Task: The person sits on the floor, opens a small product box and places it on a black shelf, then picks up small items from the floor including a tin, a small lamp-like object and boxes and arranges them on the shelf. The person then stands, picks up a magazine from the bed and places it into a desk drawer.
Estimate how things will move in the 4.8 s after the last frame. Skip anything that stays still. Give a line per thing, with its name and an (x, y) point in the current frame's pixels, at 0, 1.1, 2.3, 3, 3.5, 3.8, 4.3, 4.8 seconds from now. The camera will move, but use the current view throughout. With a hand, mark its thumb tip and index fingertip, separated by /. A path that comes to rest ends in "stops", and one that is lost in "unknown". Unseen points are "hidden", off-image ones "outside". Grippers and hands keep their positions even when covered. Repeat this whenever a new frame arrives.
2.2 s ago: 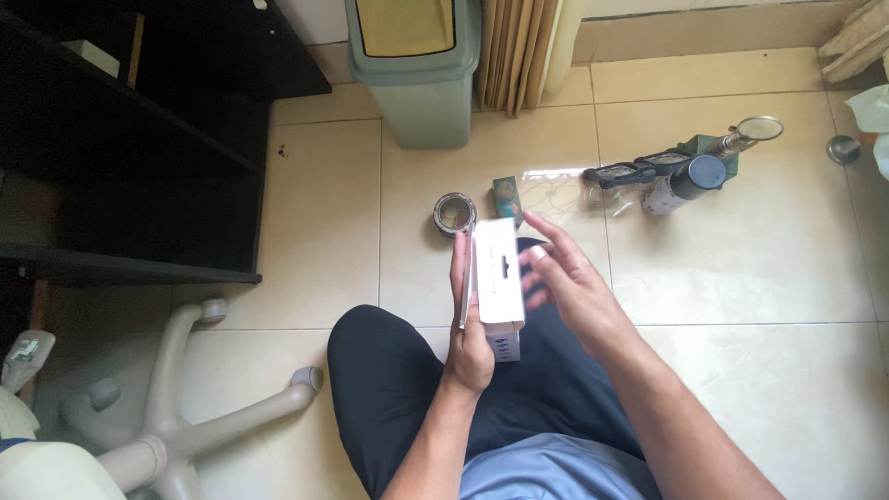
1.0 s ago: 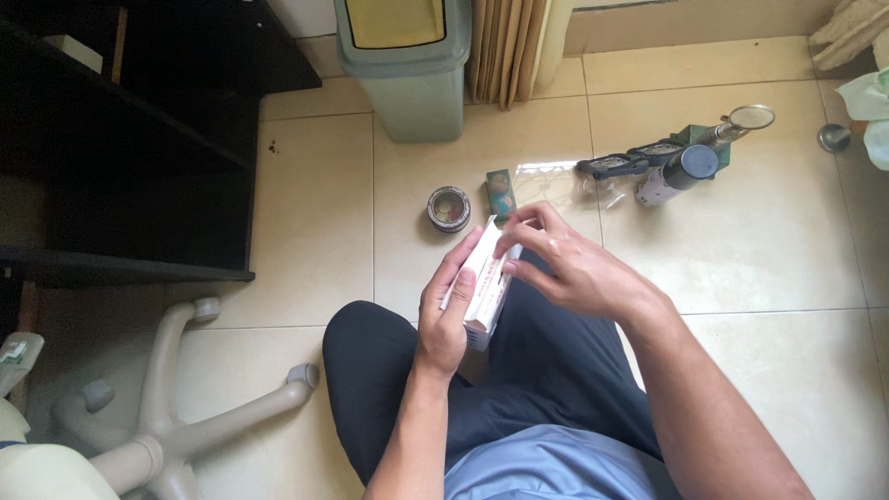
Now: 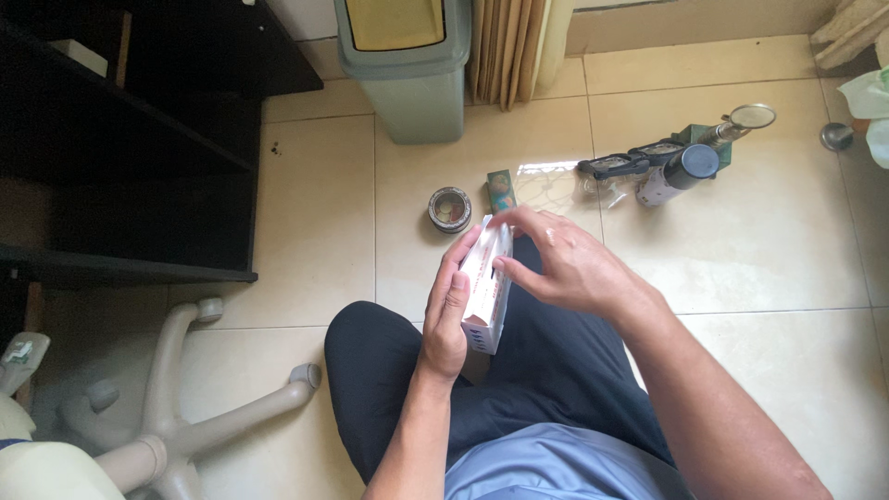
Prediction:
left hand: (457, 272)/(475, 231) (412, 262)/(435, 226) (497, 298)/(472, 236) (479, 294)/(466, 246) (475, 294)/(463, 244) (470, 294)/(466, 242) (464, 294)/(453, 248) (457, 294)/(456, 255)
right hand: (500, 263)/(497, 225) (479, 334)/(508, 248) (496, 335)/(527, 267) (502, 343)/(530, 269) (499, 339)/(519, 266) (494, 341)/(518, 267) (490, 344)/(511, 273) (490, 344)/(508, 274)

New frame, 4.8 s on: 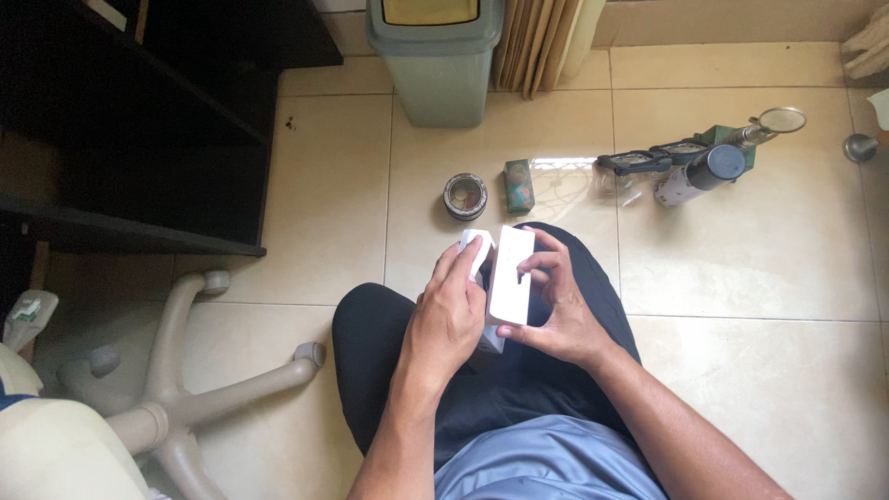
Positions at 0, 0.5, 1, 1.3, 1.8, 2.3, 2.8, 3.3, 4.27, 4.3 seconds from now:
white USB TV stick box: (499, 281) (498, 281) (498, 283) (515, 284) (508, 286) (497, 264) (460, 245) (344, 135) (199, 39) (193, 30)
left hand: (470, 281)/(472, 241) (480, 283)/(473, 243) (473, 276)/(483, 249) (505, 291)/(500, 257) (489, 275)/(460, 240) (469, 248)/(457, 235) (423, 219)/(415, 195) (301, 117)/(276, 89) (237, 100)/(202, 97) (234, 97)/(198, 92)
right hand: (500, 333)/(522, 264) (498, 333)/(520, 265) (502, 320)/(512, 260) (535, 316)/(512, 254) (531, 302)/(533, 226) (525, 246)/(527, 216) (495, 220)/(499, 176) (374, 121)/(382, 81) (227, 61)/(233, 26) (222, 56)/(228, 19)

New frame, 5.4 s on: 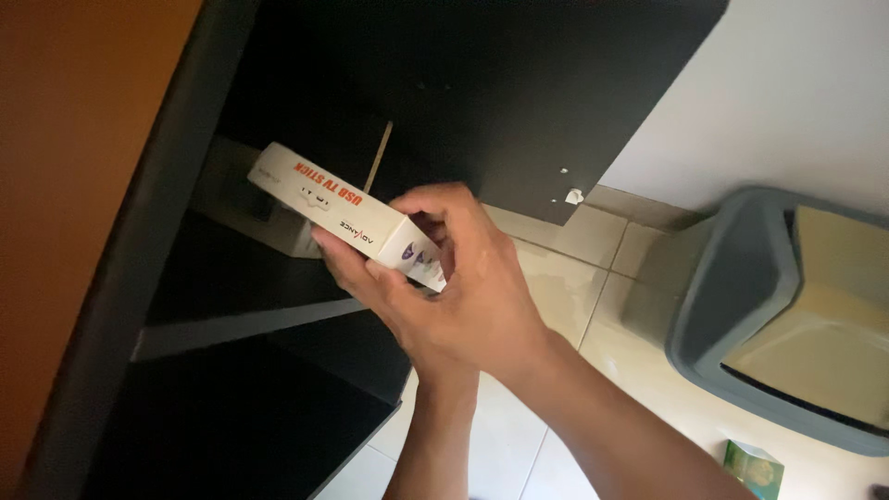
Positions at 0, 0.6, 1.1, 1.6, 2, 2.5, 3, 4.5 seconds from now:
white USB TV stick box: (347, 215) (288, 227) (268, 211) (238, 249) (237, 238) (221, 236) (223, 221) (237, 214)
left hand: (457, 268)/(348, 244) (443, 240)/(309, 221) (454, 324)/(340, 297) (455, 328)/(331, 296) (459, 355)/(357, 316) (447, 351)/(349, 311) (444, 347)/(353, 301) (416, 258)/(408, 211)
right hand: (380, 268)/(405, 209) (348, 309)/(352, 233) (314, 262)/(324, 193) (264, 255)/(234, 218) (260, 243)/(223, 202) (258, 252)/(214, 209) (262, 234)/(233, 196) (372, 236)/(367, 209)

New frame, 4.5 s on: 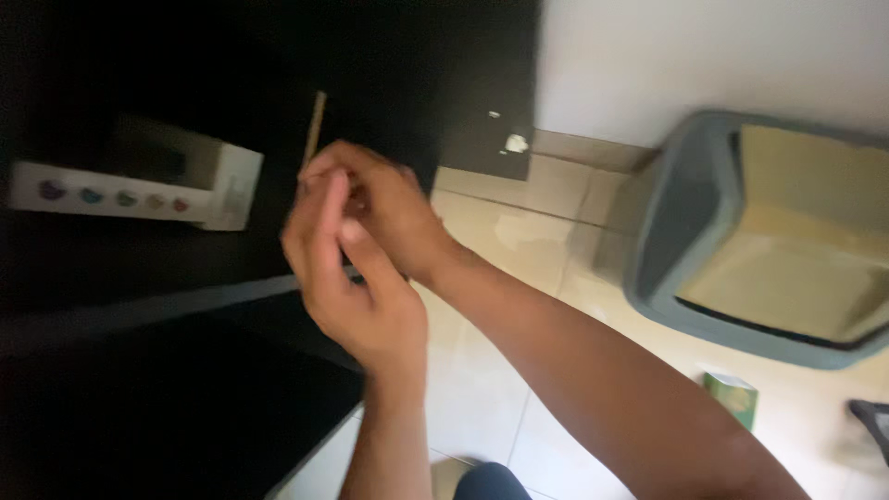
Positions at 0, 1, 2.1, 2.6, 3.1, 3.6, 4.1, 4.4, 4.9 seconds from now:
round metal tin: hidden (623, 372) (592, 377) (620, 393) (638, 431) stops
small green and teal box: (732, 397) (732, 397) (732, 397) (711, 388) (696, 407) (700, 410) (717, 400) (709, 400) (710, 409)
left hand: (357, 224)/(342, 176) (707, 410)/(709, 395) (592, 367)/(556, 336) (607, 377)/(570, 349) (604, 387)/(579, 354) (642, 386)/(628, 349) (685, 386)/(656, 349) (683, 388)/(640, 343) (671, 381)/(635, 340)
right hand: (319, 209)/(312, 181) (700, 425)/(706, 413) (623, 376)/(617, 344) (659, 384)/(728, 351) (696, 407)/(694, 359) (703, 421)/(753, 373) (722, 395)/(739, 364) (715, 395)/(731, 365) (830, 391)/(841, 417)

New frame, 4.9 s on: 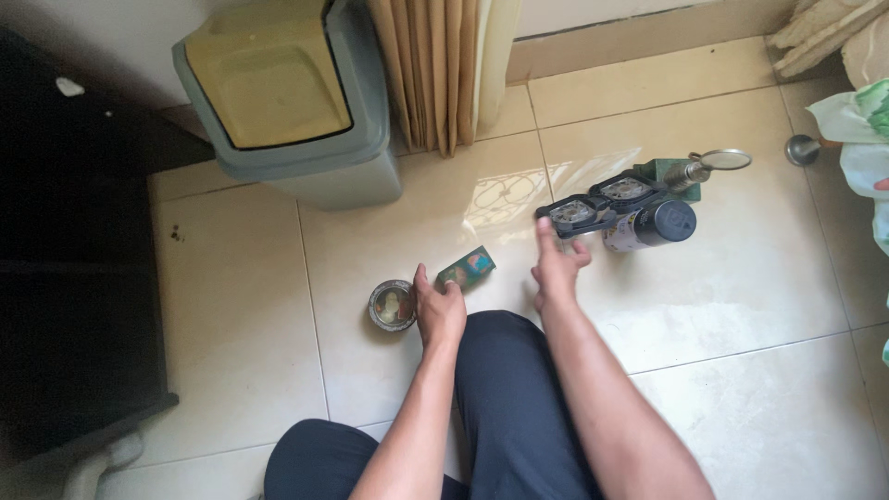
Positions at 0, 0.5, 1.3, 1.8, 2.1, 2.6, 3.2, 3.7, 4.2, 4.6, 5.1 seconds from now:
black folding dual-fan cooler: (599, 203) (556, 189) (52, 198) outside outside outside outside stops
left hand: (450, 273)/(417, 258) (446, 268)/(420, 248) (139, 255)/(127, 237) outside outside outside (115, 229)/(92, 209) (358, 264)/(349, 243) (278, 199)/(277, 183) (299, 232)/(289, 210) (588, 178)/(594, 159)
right hand: (541, 216)/(572, 235) (545, 234)/(551, 218) (177, 238)/(174, 192) (3, 166)/outside outside outside (108, 229)/(84, 197) (342, 256)/(339, 236) (307, 286)/(304, 268) (286, 225)/(291, 218) (628, 166)/(635, 166)

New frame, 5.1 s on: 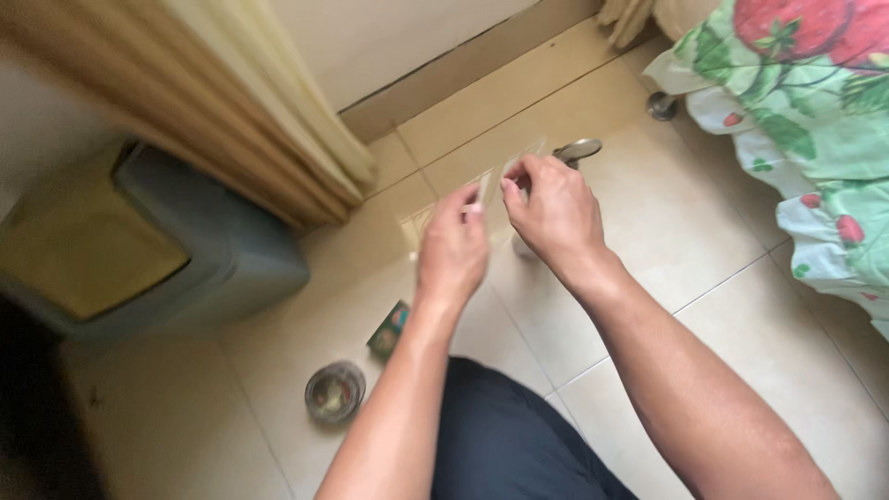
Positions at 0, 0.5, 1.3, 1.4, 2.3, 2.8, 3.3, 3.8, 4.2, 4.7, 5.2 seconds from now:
silver trophy with green base: (572, 153) (553, 179) (582, 159) (543, 184) (262, 346) (229, 383) (222, 397) (228, 399) (221, 398) (115, 398) (61, 394)
left hand: (473, 206)/(474, 184) (536, 182)/(542, 162) (499, 178)/(469, 145) (490, 193)/(451, 162) (261, 377)/(226, 381) (235, 410)/(213, 426) (234, 421)/(223, 429) (243, 422)/(225, 429) (234, 426)/(218, 433) (156, 414)/(160, 418) (166, 391)/(133, 424)
right hand: (502, 183)/(510, 180) (557, 207)/(593, 187) (573, 207)/(585, 135) (550, 231)/(534, 161) (262, 362)/(243, 340) (217, 395)/(197, 373) (206, 414)/(178, 396) (217, 420)/(191, 390) (226, 415)/(204, 386) (115, 436)/(127, 356) (106, 425)/(77, 365)

